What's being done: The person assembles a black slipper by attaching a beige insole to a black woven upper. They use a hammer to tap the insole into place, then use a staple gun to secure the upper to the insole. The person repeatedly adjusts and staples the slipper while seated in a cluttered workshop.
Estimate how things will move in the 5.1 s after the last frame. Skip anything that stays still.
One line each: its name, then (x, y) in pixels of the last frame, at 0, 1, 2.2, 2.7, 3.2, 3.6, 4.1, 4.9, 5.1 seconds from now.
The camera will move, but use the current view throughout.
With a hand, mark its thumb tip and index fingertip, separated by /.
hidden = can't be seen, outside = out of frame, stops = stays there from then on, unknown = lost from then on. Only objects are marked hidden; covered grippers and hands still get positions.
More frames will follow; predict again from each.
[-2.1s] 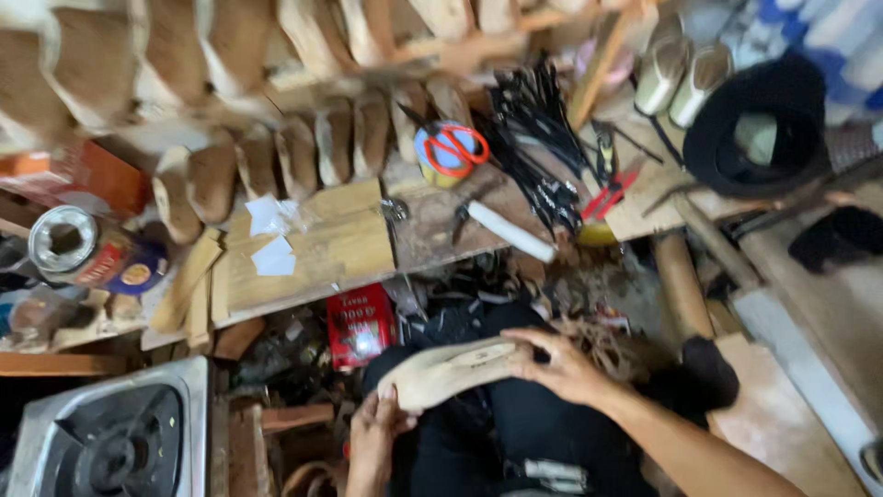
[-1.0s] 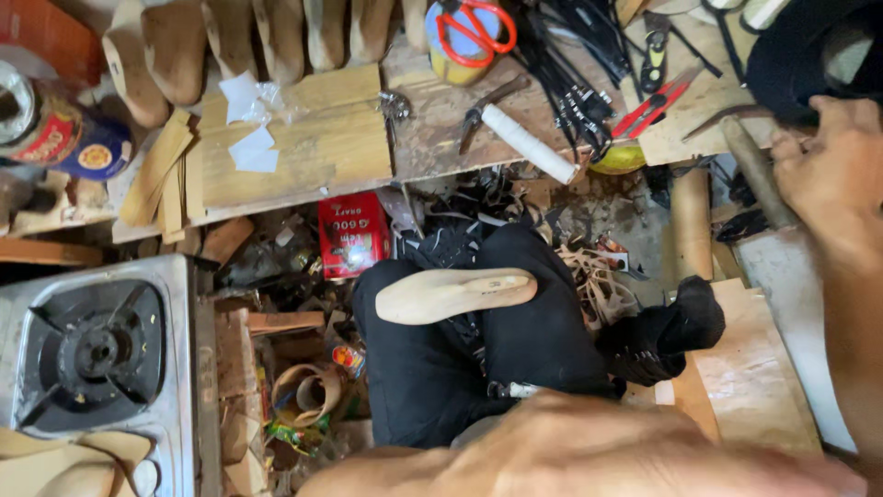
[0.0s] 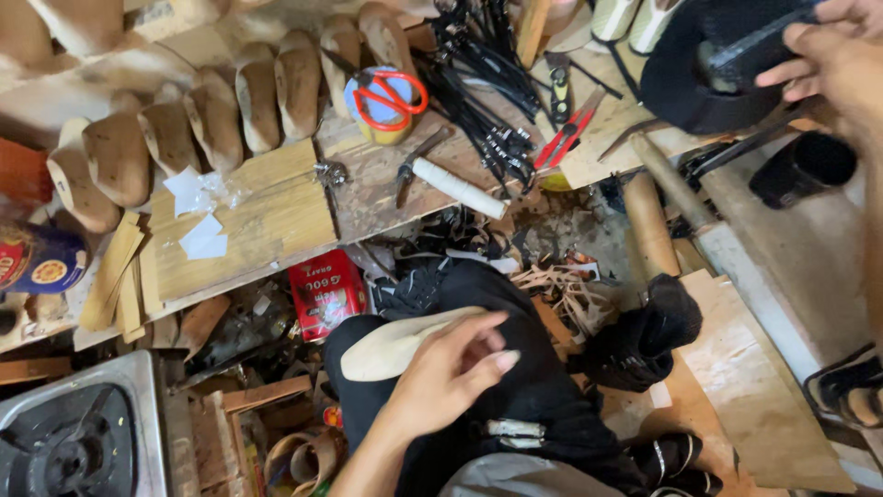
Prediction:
wooden shoe last with beige insole: (400, 345) (400, 345) (400, 345) (417, 338) (416, 342) (424, 331) (423, 327) (431, 321) (431, 321)
black woven slipper upper: (738, 55) (732, 48) (380, 353) (377, 353) (372, 359) (382, 351) (378, 349) (379, 341) (379, 341)
left hand: (505, 364)/(503, 321) (649, 120)/(689, 100) (355, 353)/(353, 363) (351, 351)/(349, 357) (358, 355)/(355, 360) (361, 353)/(356, 365) (355, 347)/(351, 357) (222, 188)/(221, 181) (208, 179)/(211, 173)
right hand: (789, 12)/outside (782, 172)/(787, 138) (490, 341)/(479, 304) (481, 334)/(473, 302) (478, 333)/(464, 299) (488, 323)/(474, 291) (480, 319)/(473, 284) (491, 366)/(488, 344) (489, 366)/(485, 346)

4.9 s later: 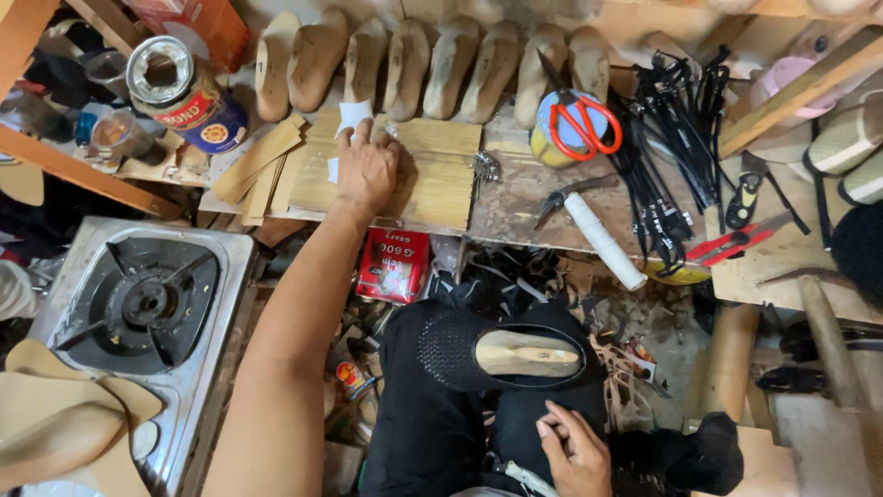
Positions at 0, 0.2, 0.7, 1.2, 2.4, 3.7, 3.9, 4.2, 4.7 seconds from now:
black woven slipper upper: (461, 351) (461, 351) (461, 351) (461, 351) (503, 368) (488, 372) (460, 365) (453, 362) (445, 356)
small clear plastic piece: (386, 133) (382, 137) (369, 152) (488, 409) (612, 378) (607, 369) hidden hidden hidden
left hand: (397, 143)/(397, 135) (394, 130)/(397, 126) (364, 163)/(377, 150) (485, 400)/(490, 390) (458, 368)/(455, 371) (462, 382)/(462, 381) (426, 360)/(424, 367) (418, 356)/(414, 363) (411, 351)/(404, 360)
right hand: (542, 425)/(549, 403) (540, 424)/(545, 404) (550, 415)/(549, 395) (506, 402)/(504, 394) (642, 389)/(643, 388) (607, 372)/(616, 369) (580, 372)/(589, 360) (582, 398)/(585, 362) (569, 375)/(573, 354)

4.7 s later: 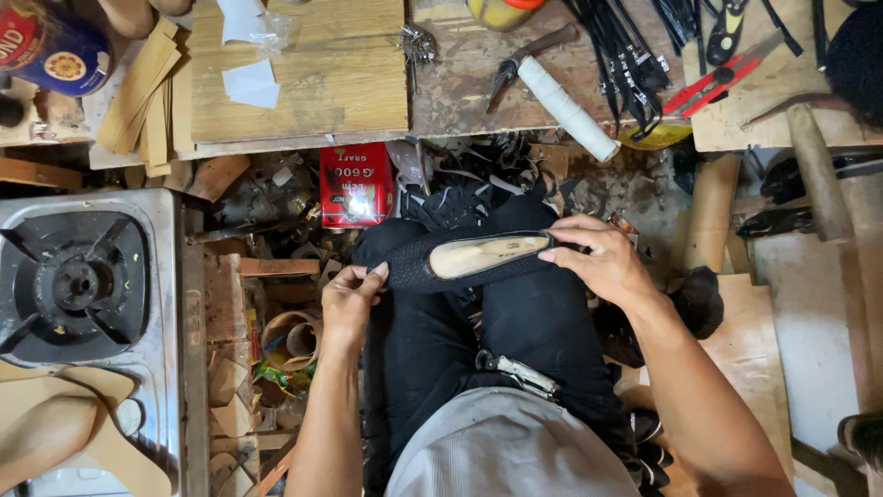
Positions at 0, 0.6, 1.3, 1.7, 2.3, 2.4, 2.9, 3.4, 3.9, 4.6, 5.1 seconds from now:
wooden shoe last with beige insole: (469, 257) (482, 275) (480, 318) (485, 327) (502, 309) (508, 300) (508, 263) (525, 235) (473, 312) (422, 296) (401, 276)
black woven slipper upper: (417, 266) (426, 270) (446, 287) (449, 291) (448, 286) (438, 292) (450, 271) (452, 285) (445, 264) (405, 322) (393, 308)
left hand: (383, 268)/(379, 279) (379, 292)/(374, 297) (374, 324)/(365, 328) (374, 323)/(371, 327) (385, 317)/(382, 316) (389, 313)/(384, 316) (407, 295)/(401, 307) (419, 300)/(415, 303) (472, 294)/(475, 236) (376, 242)/(384, 229) (336, 229)/(344, 220)
right hand: (547, 258)/(549, 236) (565, 279)/(560, 248) (578, 321)/(579, 279) (591, 352)/(580, 308) (626, 316)/(616, 271) (627, 292)/(626, 250) (451, 323)/(453, 300) (474, 307)/(468, 279) (484, 297)/(477, 254) (468, 286)/(460, 234) (475, 313)/(466, 303)

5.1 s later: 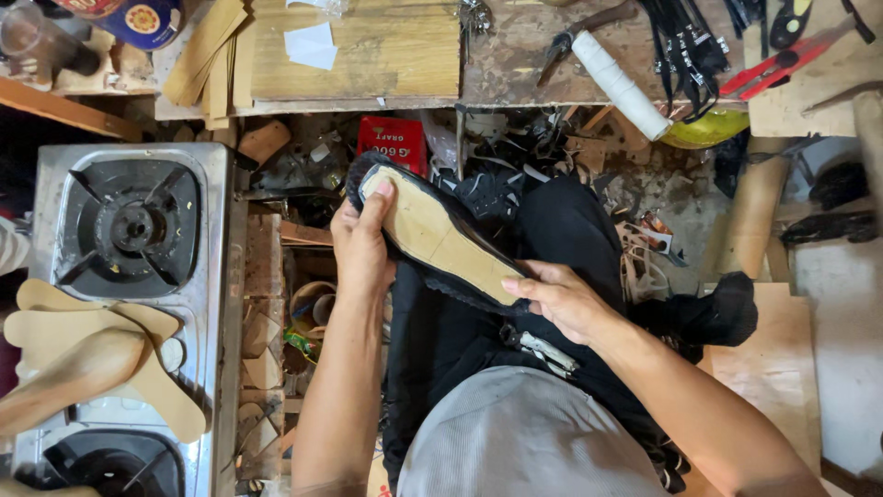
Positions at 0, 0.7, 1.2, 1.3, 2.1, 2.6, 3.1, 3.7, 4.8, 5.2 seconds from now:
wooden shoe last with beige insole: (441, 240) (438, 272) (436, 275) (440, 278) (464, 295) (501, 309) (512, 328) (503, 319) stops
black woven slipper upper: (430, 271) (427, 302) (424, 305) (427, 307) (445, 318) (476, 329) (488, 346) (479, 340) (481, 335) (477, 331)
metal pincers with white-wrapped handles: (545, 351) (545, 351) (545, 351) (545, 351) (537, 348) (579, 302) (556, 311) (529, 287) (532, 290) (539, 313)
left hand: (384, 186)/(391, 180) (386, 224)/(390, 211) (382, 236)/(385, 221) (388, 240)/(391, 224) (442, 245)/(443, 233) (504, 267)/(499, 236) (519, 284)/(515, 248) (509, 289)/(504, 235) (495, 285)/(505, 236) (491, 280)/(496, 235)
right hand: (509, 285)/(499, 277) (511, 321)/(496, 306) (516, 333)/(509, 303) (519, 337)/(510, 309) (539, 361)/(542, 334) (581, 317)/(578, 310) (551, 296)/(552, 305) (535, 298)/(546, 290) (540, 303)/(550, 303) (543, 318)/(552, 318)

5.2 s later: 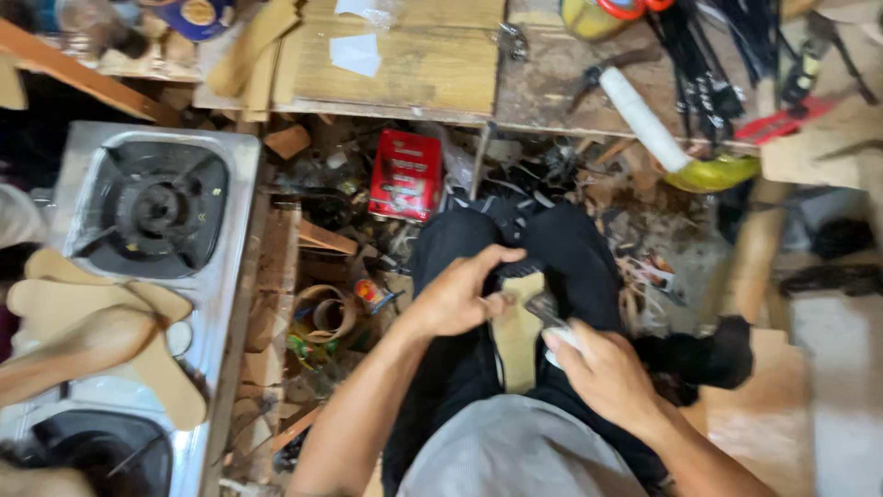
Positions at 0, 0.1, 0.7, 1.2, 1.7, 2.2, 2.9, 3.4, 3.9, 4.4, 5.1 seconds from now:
wooden shoe last with beige insole: (516, 331) (515, 325) (551, 246) (459, 259) (494, 277) (495, 297) (525, 383) (521, 385) (520, 359) (523, 371) (528, 378)
black woven slipper upper: (490, 342) (488, 340) (522, 271) (476, 285) (472, 252) (466, 255) (526, 309) (520, 311) (517, 290) (520, 298) (522, 300)
metal pincers with white-wrapped handles: (555, 329) (572, 348) (597, 404) stops
left hand: (508, 293)/(516, 250) (506, 294)/(509, 252) (427, 227)/(413, 182) (416, 255)/(439, 241) (436, 264)/(447, 245) (437, 274)/(450, 260) (492, 335)/(496, 305) (473, 318)/(464, 321) (476, 301)/(472, 309) (477, 311)/(475, 319) (480, 316)/(480, 320)
right hand: (553, 337)/(561, 338) (568, 368)/(579, 367) (601, 316)/(568, 285) (555, 347)/(557, 276) (541, 343)/(550, 290) (527, 380)/(552, 327) (577, 326)/(575, 320) (573, 323)/(575, 325) (559, 302)/(563, 306) stops

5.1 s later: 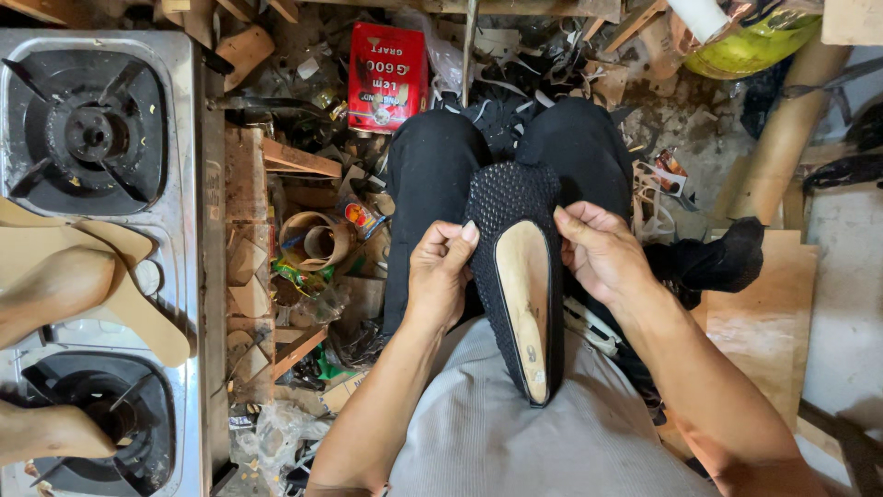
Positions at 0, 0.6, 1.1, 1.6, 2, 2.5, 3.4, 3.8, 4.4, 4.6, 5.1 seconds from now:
wooden shoe last with beige insole: (523, 293) (517, 291) (532, 305) (514, 264) (415, 189) (472, 189) (553, 176) (458, 194) (458, 193) (561, 170) (484, 176)
black woven slipper upper: (516, 210) (513, 213) (523, 227) (498, 193) (406, 127) (440, 168) (437, 195) (436, 195) (436, 193) (435, 192) (465, 198)
metal pincers with white-wrapped handles: (589, 326) (589, 326) (589, 326) (589, 326) (589, 326) (590, 308) (652, 179) (626, 148) (651, 143) (705, 144) (800, 222)
left hand: (469, 230)/(469, 235) (466, 225)/(467, 235) (473, 228)/(500, 218) (435, 196)/(535, 207) (361, 160)/(441, 142) (404, 132)/(427, 124) (562, 212)/(544, 177) (561, 210)/(550, 172) (561, 210)/(546, 173) (560, 210)/(542, 176) (602, 182)/(586, 140)
right hand: (562, 213)/(561, 218) (558, 215)/(555, 220) (575, 222)/(574, 221) (550, 192)/(546, 185) (566, 245)/(557, 236) (568, 325)/(577, 294) (599, 195)/(592, 189) (594, 191)/(593, 160) (591, 178)/(600, 190) (597, 174)/(599, 184) (675, 220)/(682, 170)

